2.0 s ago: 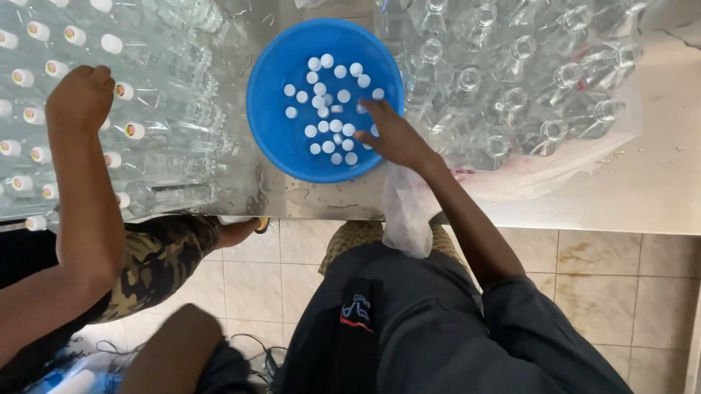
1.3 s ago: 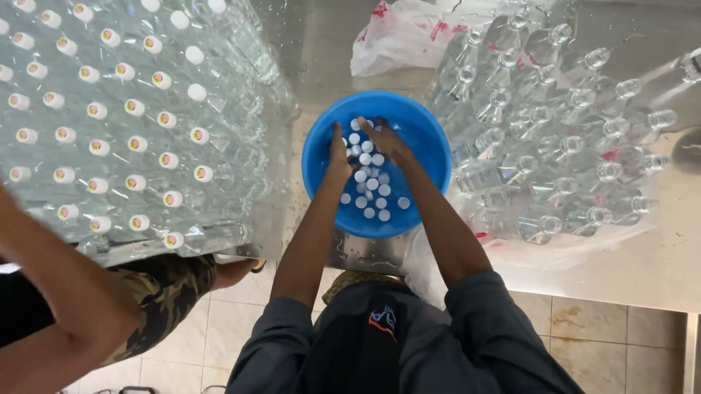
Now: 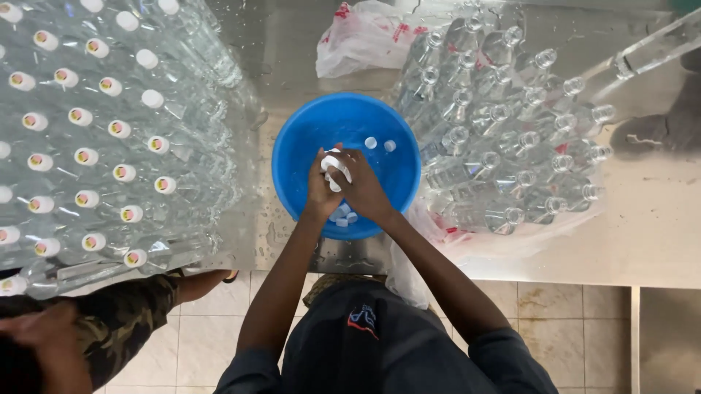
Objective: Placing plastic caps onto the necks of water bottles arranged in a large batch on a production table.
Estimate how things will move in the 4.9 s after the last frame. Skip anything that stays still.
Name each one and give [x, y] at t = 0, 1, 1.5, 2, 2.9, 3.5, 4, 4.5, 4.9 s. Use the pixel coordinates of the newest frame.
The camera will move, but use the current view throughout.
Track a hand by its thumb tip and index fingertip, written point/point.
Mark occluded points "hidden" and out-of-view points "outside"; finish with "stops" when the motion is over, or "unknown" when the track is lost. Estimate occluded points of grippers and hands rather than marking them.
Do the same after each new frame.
handful of white bottle caps: [333, 171] [334, 173] [336, 179] [351, 178] [359, 179] [352, 181] [353, 178] [358, 167] [364, 172]
white bottle cap: hidden [360, 163] [421, 79] [431, 73] stops
white bottle cap: hidden hidden hidden hidden [365, 149] [438, 35] [435, 41] [437, 31] [437, 31]
left hand: [322, 150]/[339, 146] [318, 151]/[338, 149] [316, 160]/[337, 155] [330, 161]/[353, 153] [337, 156]/[361, 151] [330, 165]/[349, 151] [330, 164]/[351, 151] [334, 152]/[356, 140] [338, 156]/[359, 143]
right hand: [332, 165]/[329, 150] [358, 170]/[342, 152] [407, 89]/[416, 68] [431, 68]/[424, 60] [359, 150]/[351, 150] [440, 30]/[434, 27] [431, 30]/[432, 36] [381, 136]/[382, 110] [386, 160]/[378, 144]

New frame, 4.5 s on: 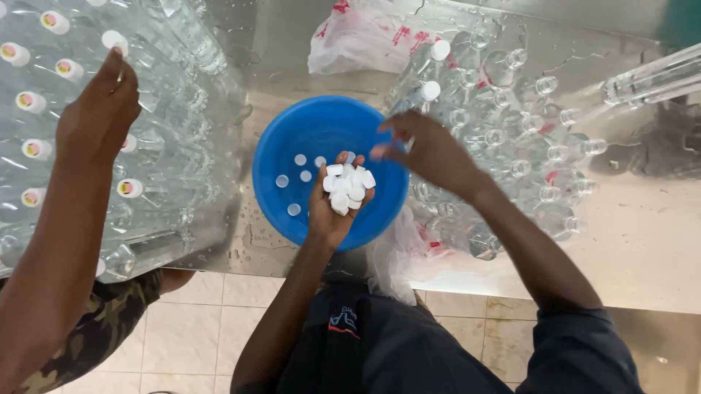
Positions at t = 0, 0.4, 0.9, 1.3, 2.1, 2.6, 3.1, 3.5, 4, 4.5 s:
handful of white bottle caps: [347, 185] [351, 188] [341, 195] [338, 194] [357, 187] [360, 190] [358, 193] [374, 190] [377, 208] [371, 205]
white bottle cap: hidden [387, 177] [506, 24] [481, 36] [484, 31] stops
white bottle cap: hidden hidden hidden hidden [384, 180] [517, 59] [517, 54] stops
left hand: [323, 164]/[347, 152] [327, 168]/[350, 155] [319, 178]/[340, 164] [314, 178]/[335, 164] [336, 168]/[359, 156] [337, 170]/[362, 160] [336, 175]/[360, 161] [350, 168]/[375, 158] [366, 170]/[390, 168] [361, 171]/[387, 172]
right hand: [375, 158]/[378, 129] [378, 184]/[370, 164] [479, 28]/[479, 18] [478, 28]/[474, 24] [373, 202]/[375, 170] [503, 57]/[501, 47] [516, 49]/[508, 50] [497, 61]/[508, 31] [375, 195]/[376, 177] [382, 177]/[368, 160]

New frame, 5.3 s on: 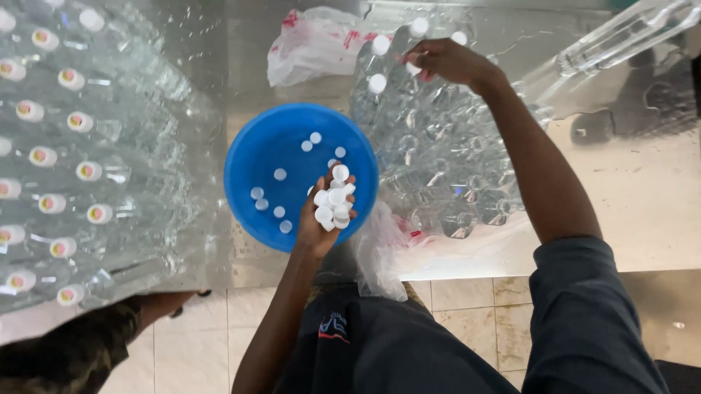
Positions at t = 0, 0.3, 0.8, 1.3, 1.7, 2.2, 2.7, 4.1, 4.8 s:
handful of white bottle caps: [334, 200] [345, 199] [371, 207] [355, 214] [339, 214] [344, 210] [348, 213] [374, 229] [344, 208]
white bottle cap: hidden hidden [392, 154] [458, 77] [455, 81] [455, 74] stops
white bottle cap: hidden hidden hidden hidden hidden hidden [380, 151] [495, 57] [495, 57]
left hand: [320, 181]/[338, 166] [331, 177]/[351, 161] [356, 182]/[377, 168] [341, 189]/[359, 171] [325, 188]/[346, 172] [327, 174]/[365, 173] [327, 177]/[364, 175] [357, 178]/[409, 204] [342, 191]/[351, 173]
right hand: [413, 54]/[407, 61] [412, 55]/[412, 63] [390, 167]/[386, 145] [442, 87]/[447, 72] [450, 75]/[446, 79] [384, 131]/[383, 110] [376, 166]/[381, 138] [373, 200]/[353, 187] [416, 98]/[408, 88]

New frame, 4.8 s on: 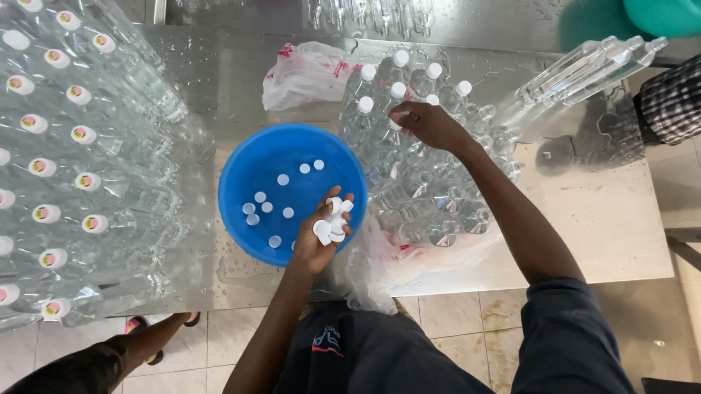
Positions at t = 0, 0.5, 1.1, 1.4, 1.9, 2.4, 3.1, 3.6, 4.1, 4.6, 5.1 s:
handful of white bottle caps: [333, 221] [334, 215] [340, 224] [330, 218] [342, 210] [339, 215] [320, 216] [346, 226] [340, 222] [355, 220] [374, 216]
white bottle cap: hidden hidden hidden hidden [352, 190] [384, 159] [394, 157] stops
white bottle cap: hidden hidden hidden hidden hidden hidden hidden [345, 200] [461, 154] stops
left hand: [331, 204]/[339, 189] [329, 192]/[341, 185] [339, 201]/[348, 194] [332, 200]/[334, 187] [342, 189]/[349, 177] [337, 190]/[351, 182] [314, 193]/[329, 186] [340, 184]/[356, 193] [342, 194]/[351, 190] [359, 193]/[365, 194] [388, 205]/[389, 190]
right hand: [398, 121]/[390, 112] [393, 118]/[394, 107] [420, 141]/[423, 123] [423, 124]/[421, 126] [418, 134]/[424, 107] [380, 169]/[373, 153] [392, 149]/[385, 150] [337, 214]/[343, 191] [450, 164]/[454, 144] [453, 151]/[450, 149] [390, 208]/[388, 192]

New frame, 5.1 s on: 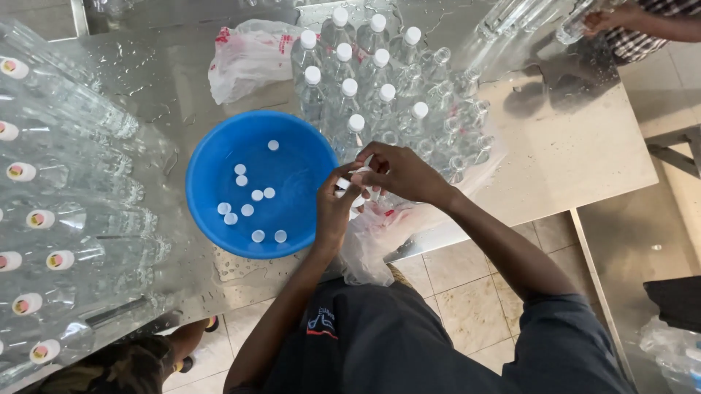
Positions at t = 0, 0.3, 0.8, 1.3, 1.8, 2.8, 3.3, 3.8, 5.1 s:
handful of white bottle caps: [350, 193] [337, 204] [309, 211] [331, 227] [385, 210] [345, 205] [365, 169] [300, 203] [369, 194]
white bottle cap: [361, 167] [408, 133] [393, 137] [391, 139] [393, 133] stops
white bottle cap: hidden hidden hidden hidden [392, 178] [414, 70] [418, 64] stops
white bottle cap: hidden hidden hidden hidden hidden hidden [382, 153] [442, 50] [449, 47]
left hand: [362, 178]/[360, 163] [326, 174]/[344, 171] [289, 178]/[315, 195] [321, 188]/[349, 215] [385, 163]/[400, 198] [349, 180]/[342, 174] [390, 153]/[369, 140] [295, 192]/[292, 178] [364, 160]/[379, 157]
right hand: [363, 181]/[358, 165] [386, 140]/[384, 129] [395, 139]/[387, 132] [388, 135]/[389, 134] [396, 185]/[383, 172] [412, 63]/[407, 65] [380, 145]/[379, 147] [437, 43]/[435, 40] [454, 100]/[451, 77]

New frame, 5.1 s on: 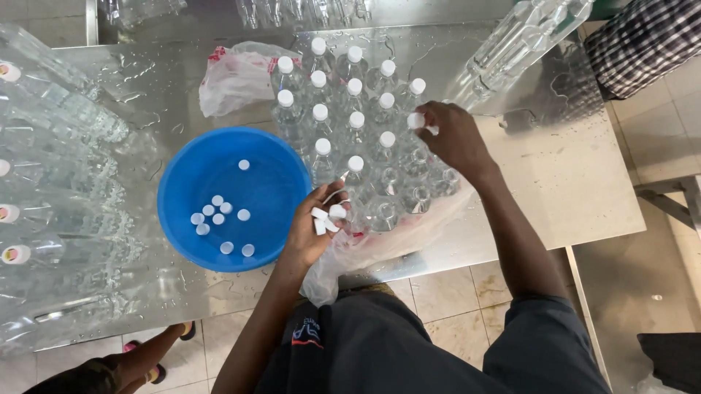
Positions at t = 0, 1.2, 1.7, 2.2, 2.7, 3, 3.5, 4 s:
handful of white bottle caps: [328, 219] [331, 212] [351, 209] [327, 225] hidden hidden hidden [364, 200]
white bottle cap: hidden hidden [370, 197] [450, 103] [448, 100] [449, 100] [450, 97] [460, 97]
white bottle cap: hidden hidden hidden [336, 209] [382, 175] [389, 172] [390, 170] hidden
left hand: [325, 186]/[341, 184] [343, 194]/[338, 202] [386, 217]/[363, 196] [336, 207]/[339, 196] [382, 172]/[388, 162] [396, 171]/[387, 165] [394, 171]/[399, 166] [362, 152]/[366, 145]
right hand: [418, 135]/[416, 113] [415, 105]/[418, 106] [367, 201]/[367, 187] [439, 101]/[438, 94] [446, 95]/[438, 103] [448, 95]/[438, 102] [448, 94]/[438, 100] [390, 192]/[386, 175]

